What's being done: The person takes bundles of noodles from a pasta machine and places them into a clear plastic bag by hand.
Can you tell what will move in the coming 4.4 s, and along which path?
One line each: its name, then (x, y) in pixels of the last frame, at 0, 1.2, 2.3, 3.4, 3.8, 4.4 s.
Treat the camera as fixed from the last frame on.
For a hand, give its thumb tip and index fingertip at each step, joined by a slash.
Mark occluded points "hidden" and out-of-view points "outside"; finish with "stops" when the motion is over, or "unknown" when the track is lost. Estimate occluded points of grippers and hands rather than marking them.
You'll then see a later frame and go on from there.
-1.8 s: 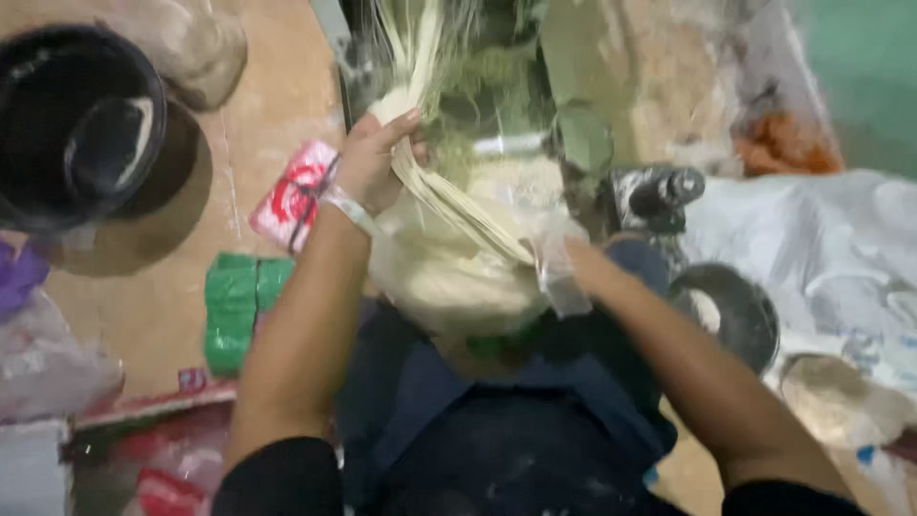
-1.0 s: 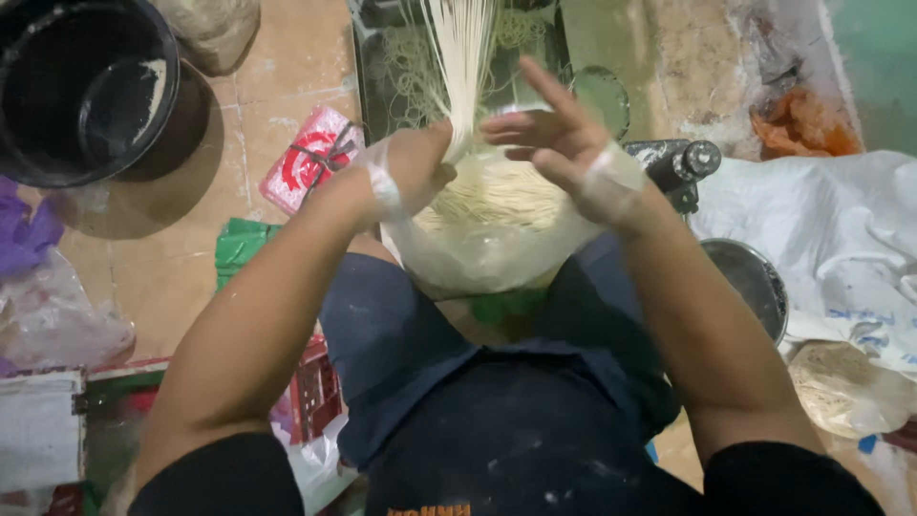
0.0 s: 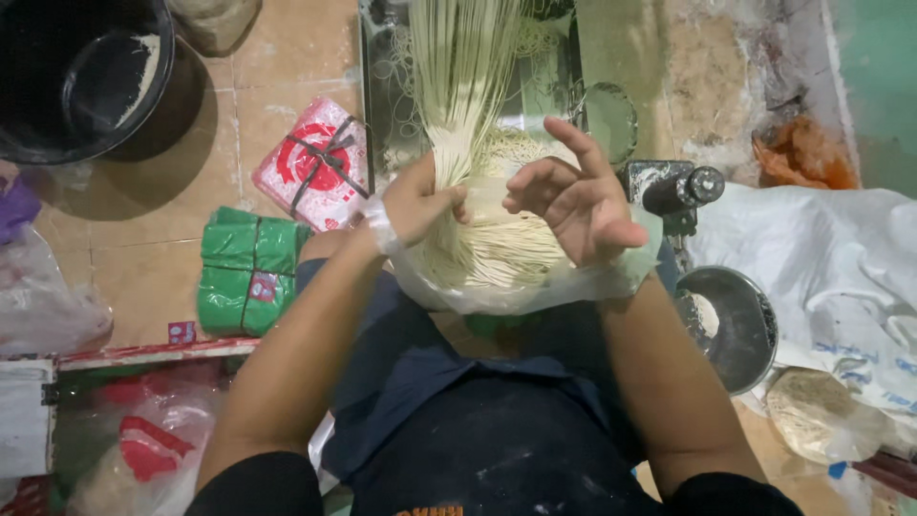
clear plastic bag for noodles: (509, 258) (484, 291) (477, 266) (500, 259) (488, 237) (483, 250)
bundle of long pale noodles: (451, 179) (489, 139) (438, 180) (472, 181) (478, 127) (488, 153)
left hand: (462, 198)/(460, 196) (498, 101)/(554, 141) (424, 206)/(420, 202) (446, 215)/(442, 208) (432, 94)/(413, 56) (483, 183)/(475, 199)
right hand: (646, 252)/(554, 128) (457, 169)/(455, 182) (508, 265)/(504, 219) (613, 232)/(538, 128) (529, 88)/(584, 74) (469, 194)/(464, 189)

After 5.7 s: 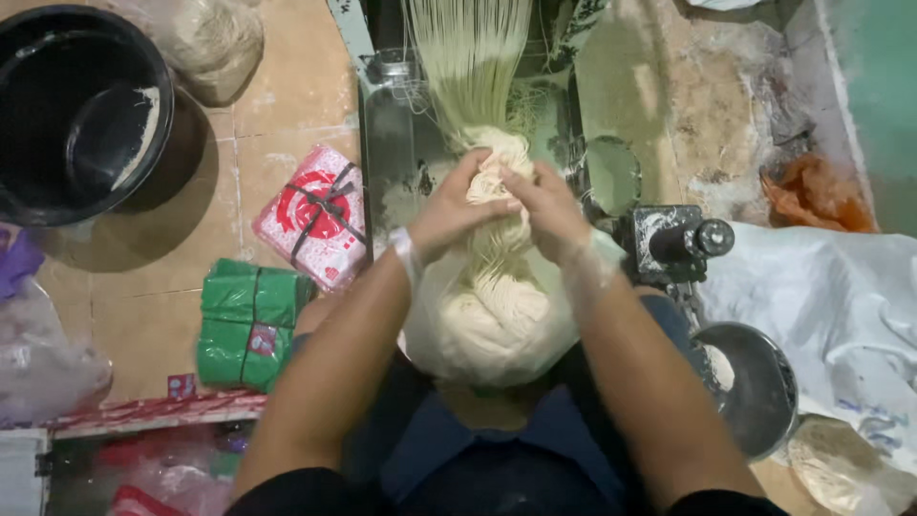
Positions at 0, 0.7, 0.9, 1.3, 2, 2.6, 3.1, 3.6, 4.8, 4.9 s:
clear plastic bag for noodles: (491, 322) (485, 336) (485, 341) (476, 331) (495, 335) (490, 337) (485, 342) (519, 339) (875, 485) (860, 475)
bundle of long pale noodles: (494, 186) (471, 275) (471, 256) (465, 247) (458, 252) (454, 259) (437, 264) (454, 280) (674, 365) (676, 377)
left hand: (527, 221)/(505, 167) (459, 361)/(462, 325) (448, 357)/(446, 331) (463, 254)/(454, 234) (400, 142)/(367, 108) (438, 312)/(441, 266) (426, 313)/(424, 287) (394, 402)/(390, 381) (599, 396)/(580, 383) (608, 412)/(599, 403)
right hand: (492, 172)/(497, 177) (452, 285)/(487, 254) (449, 279)/(487, 262) (498, 244)/(496, 215) (527, 364)/(515, 323) (562, 373)/(535, 344) (519, 459)/(504, 394) (445, 378)/(428, 387) outside outside

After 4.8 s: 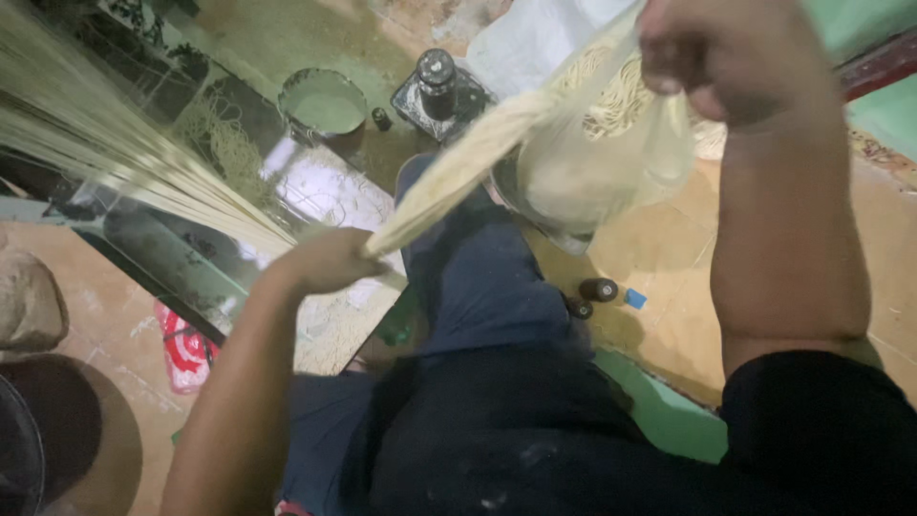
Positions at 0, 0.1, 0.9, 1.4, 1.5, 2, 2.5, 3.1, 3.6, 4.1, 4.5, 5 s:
clear plastic bag for noodles: (605, 143) (597, 146) (577, 145) (578, 138) (575, 141) (575, 141) (575, 141) (587, 111) (605, 88) stops
bundle of long pale noodles: (430, 201) (440, 207) (494, 167) (546, 183) (529, 201) (485, 214) (518, 166) (520, 171) (501, 208) (474, 199) (517, 163) (487, 153)
left hand: (387, 277)/(373, 282) (401, 282)/(400, 280) (493, 207)/(486, 197) (532, 224)/(532, 205) (521, 241)/(521, 222) (438, 270)/(433, 251) (468, 234)/(459, 231) (509, 211)/(505, 188) (504, 241)/(499, 230) (442, 228)/(439, 215) (501, 196)/(497, 161) (371, 221)/(374, 236)
right hand: (650, 47)/(697, 49) (650, 84)/(665, 99) (622, 94)/(653, 108) (574, 222)/(594, 212) (541, 247)/(539, 189) (559, 212)/(529, 191) (605, 106)/(611, 109) (513, 260)/(524, 267) (489, 244)/(467, 188) (515, 214)/(492, 185) (540, 172)/(507, 149) (617, 105)/(586, 89)

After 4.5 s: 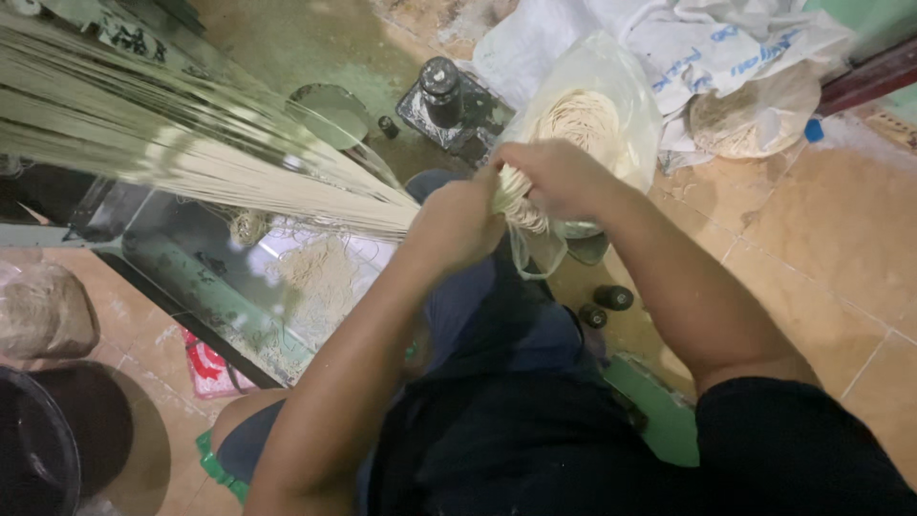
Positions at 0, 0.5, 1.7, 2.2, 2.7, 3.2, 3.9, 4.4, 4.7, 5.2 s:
bundle of long pale noodles: (512, 191) (482, 179) (474, 215) (425, 227) (491, 178) (494, 194) (451, 221) (405, 232) (460, 174) (488, 172)
left hand: (494, 228)/(490, 189) (365, 254)/(368, 268) (479, 237)/(474, 228) (353, 302)/(357, 280) (367, 243)/(356, 266) (453, 236)/(442, 237) (464, 246)/(455, 233) (353, 291)/(350, 274) (349, 242)/(337, 237) (445, 201)/(444, 200)
right hand: (537, 197)/(502, 175) (620, 122)/(587, 105) (465, 248)/(440, 194) (504, 209)/(473, 193) (628, 125)/(613, 98) (643, 80)/(665, 23) (458, 259)/(408, 200) (436, 241)/(424, 200) (557, 161)/(551, 130) (601, 117)/(617, 57)

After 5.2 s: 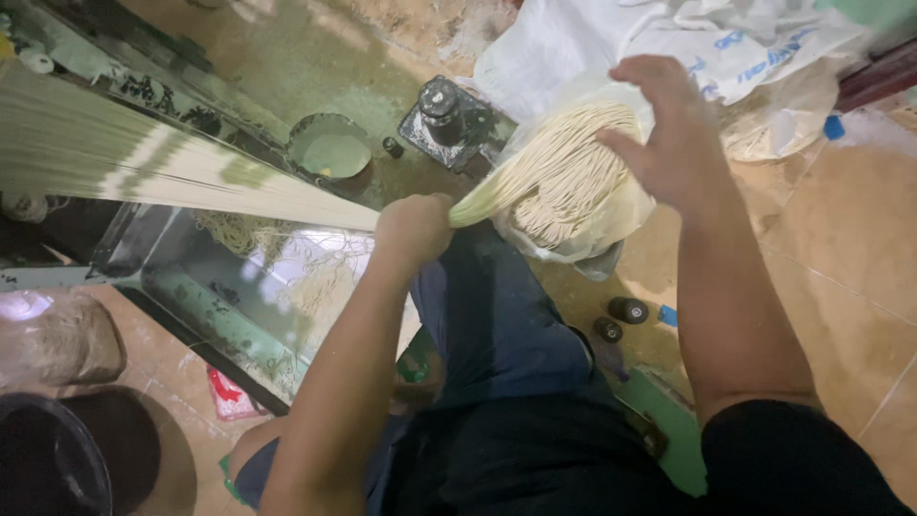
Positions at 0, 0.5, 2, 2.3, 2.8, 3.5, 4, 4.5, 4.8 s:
clear plastic bag for noodles: (576, 175) (576, 175) (576, 175) (568, 176) (564, 179) (425, 257) outside outside outside
bundle of long pale noodles: (487, 198) (483, 219) (551, 199) (564, 180) (565, 173) (470, 172) (190, 504) (240, 450) (239, 485)
left hand: (445, 229)/(445, 227) (472, 242)/(470, 236) (407, 241)/(404, 216) (544, 285)/(545, 274) (563, 282)/(550, 282) (147, 232)/(175, 143) (226, 362)/(249, 355) (234, 461)/(218, 441) (219, 449)/(251, 424)
right hand: (597, 145)/(610, 85) (488, 259)/(442, 206) (527, 158)/(545, 176) (533, 185)/(535, 171) (598, 95)/(611, 99) outside outside (195, 431)/(217, 427) (210, 477)/(214, 454)

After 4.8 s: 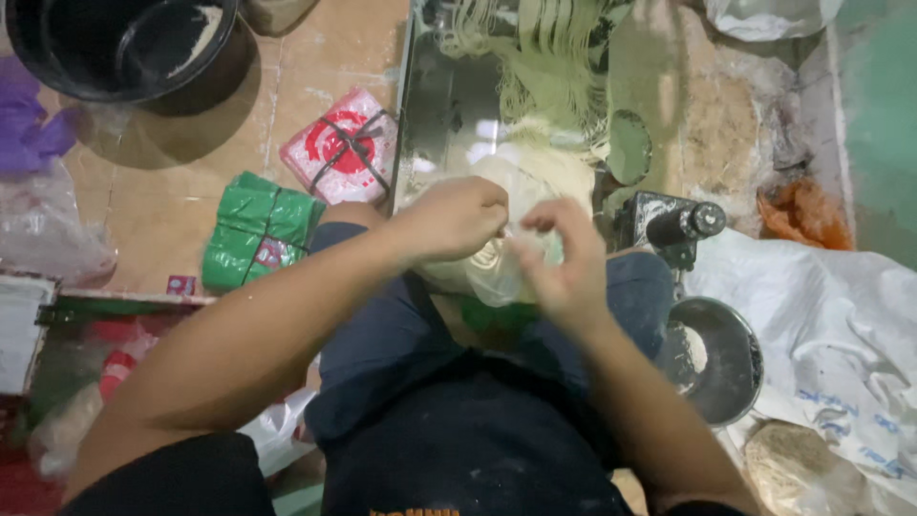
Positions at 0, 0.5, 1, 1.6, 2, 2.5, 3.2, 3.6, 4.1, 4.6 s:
clear plastic bag for noodles: (487, 229) (482, 216) (478, 209) (472, 208) (475, 208) (481, 202) (455, 226) (332, 139) (8, 154) hidden
bundle of long pale noodles: (480, 251) (476, 231) (472, 230) (474, 216) (477, 217) (483, 214) (465, 234) (362, 143) (54, 172) hidden
left hand: (501, 219)/(510, 230) (452, 217)/(458, 210) (458, 215)/(476, 212) (473, 226)/(469, 224) (476, 217)/(476, 223) (484, 235)/(477, 203) (513, 233)/(508, 223) (348, 72)/(358, 70) (106, 55)/(111, 57) unknown
right hand: (511, 231)/(526, 224) (552, 224)/(558, 251) (496, 253)/(478, 252) (484, 220)/(468, 201) (479, 222)/(479, 219) (510, 214)/(517, 207) (553, 252)/(516, 255) (532, 181)/(502, 180) (564, 263)/(564, 245) (488, 282)/(499, 273)

